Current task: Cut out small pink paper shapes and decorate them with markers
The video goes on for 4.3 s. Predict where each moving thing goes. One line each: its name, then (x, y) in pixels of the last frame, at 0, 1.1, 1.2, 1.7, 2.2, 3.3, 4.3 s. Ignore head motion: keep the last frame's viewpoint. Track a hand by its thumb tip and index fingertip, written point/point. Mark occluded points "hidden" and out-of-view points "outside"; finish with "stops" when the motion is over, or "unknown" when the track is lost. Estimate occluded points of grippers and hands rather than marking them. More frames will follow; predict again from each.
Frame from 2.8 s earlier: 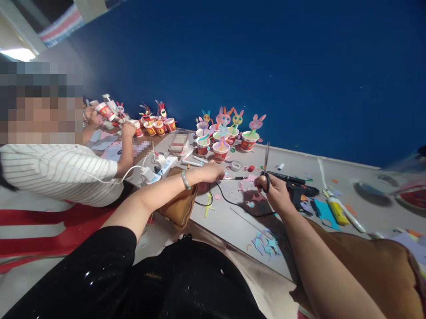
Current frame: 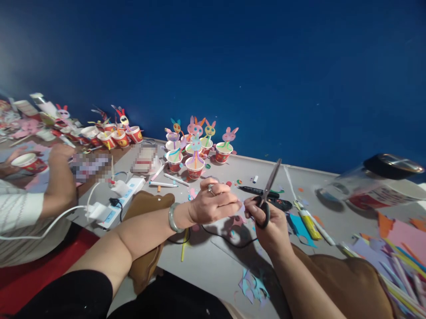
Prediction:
black-handled scissors: (267, 192) (259, 194) (254, 194) (239, 204) (237, 202) stops
small lilac-pink paper piece: (242, 206) (235, 189) (234, 187) stops
left hand: (233, 205)/(242, 208) (236, 188)/(231, 189) (234, 187)/(230, 187) (236, 187)/(230, 188) (235, 185)/(228, 188) stops
right hand: (248, 205)/(248, 211) (241, 206)/(247, 208) (240, 209)/(242, 206) (232, 220)/(230, 215) (231, 219)/(231, 219) (233, 217)/(233, 220) (232, 217)/(235, 222)

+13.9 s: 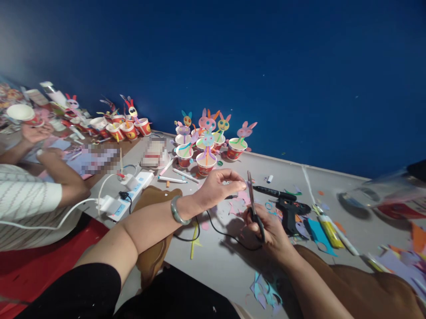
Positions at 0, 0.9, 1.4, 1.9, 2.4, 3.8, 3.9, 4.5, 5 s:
black-handled scissors: (252, 204) (251, 203) (252, 203) (251, 203) (251, 203) (272, 197) stops
small lilac-pink paper piece: (247, 186) (245, 185) (242, 180) (245, 185) (245, 184) (252, 209) (251, 209) (253, 207) (254, 205)
left hand: (247, 184)/(243, 186) (248, 184)/(242, 185) (243, 176)/(239, 184) (248, 183)/(241, 184) (247, 182)/(241, 183) (249, 210)/(246, 211) (247, 212)/(246, 212) (258, 202)/(249, 209) (255, 205)/(251, 204)
right hand: (250, 225)/(250, 226) (249, 224)/(250, 226) (249, 224)/(250, 226) (249, 224)/(249, 226) (248, 224)/(249, 226) (253, 209)/(254, 213) stops

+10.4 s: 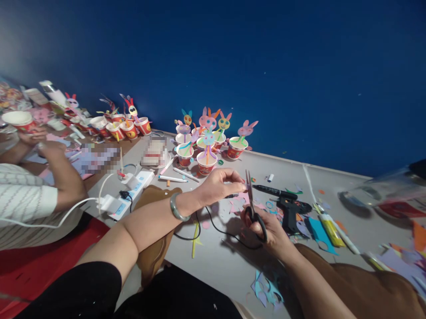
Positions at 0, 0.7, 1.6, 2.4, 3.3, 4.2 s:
black-handled scissors: (251, 203) (251, 203) (263, 195) (260, 194) (260, 193) (279, 194)
small lilac-pink paper piece: (247, 187) (245, 186) (243, 194) hidden hidden (255, 206)
left hand: (246, 187)/(241, 187) (246, 185)/(241, 185) (244, 192)/(241, 195) (205, 233)/(205, 233) (212, 203)/(215, 206) (261, 211)/(249, 201)
right hand: (250, 222)/(250, 226) (251, 221)/(249, 225) (257, 204)/(255, 216) (248, 202)/(253, 213) (250, 201)/(255, 213) (258, 203)/(258, 209)

